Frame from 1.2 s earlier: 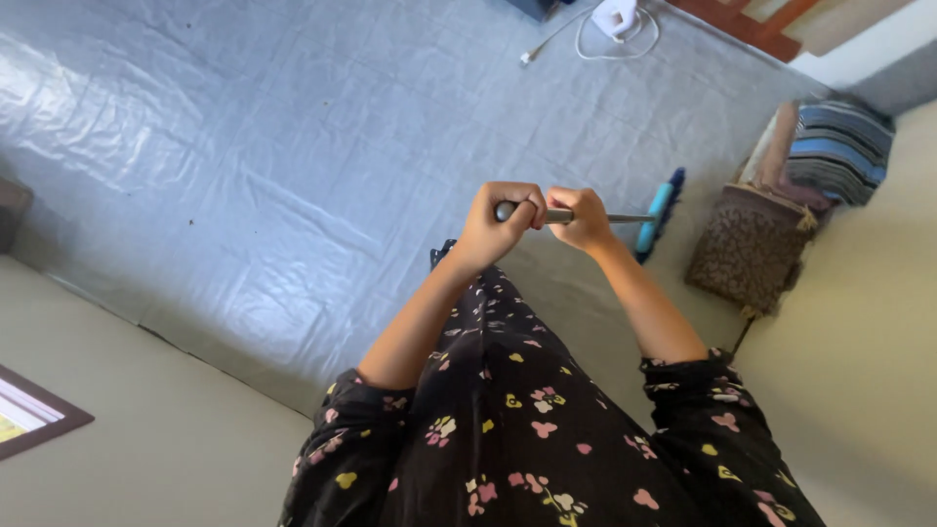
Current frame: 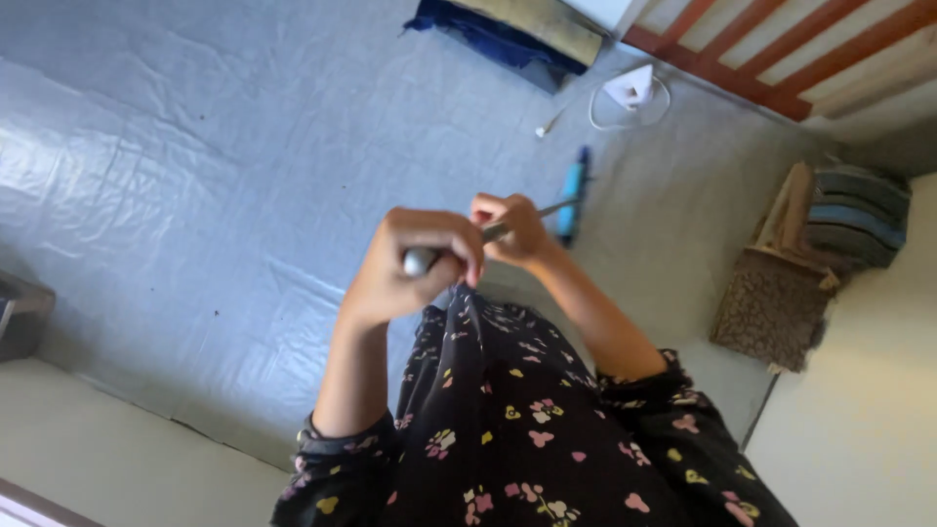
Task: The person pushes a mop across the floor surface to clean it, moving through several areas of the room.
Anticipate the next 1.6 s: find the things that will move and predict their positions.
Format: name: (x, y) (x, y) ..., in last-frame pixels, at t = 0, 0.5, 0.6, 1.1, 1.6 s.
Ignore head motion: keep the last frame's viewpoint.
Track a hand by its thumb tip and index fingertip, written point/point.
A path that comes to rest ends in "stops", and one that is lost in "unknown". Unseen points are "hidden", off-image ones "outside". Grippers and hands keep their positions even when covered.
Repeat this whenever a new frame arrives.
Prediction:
mop with blue head and metal handle: (545, 211) (556, 174) (503, 160) (359, 65) outside
left hand: (455, 260)/(472, 275) (457, 189)/(471, 201) (422, 183)/(435, 194) (470, 124)/(479, 123) outside
right hand: (466, 230)/(487, 226) (490, 194)/(482, 190) (447, 185)/(444, 181) (376, 114)/(387, 116) (384, 62)/(383, 73)

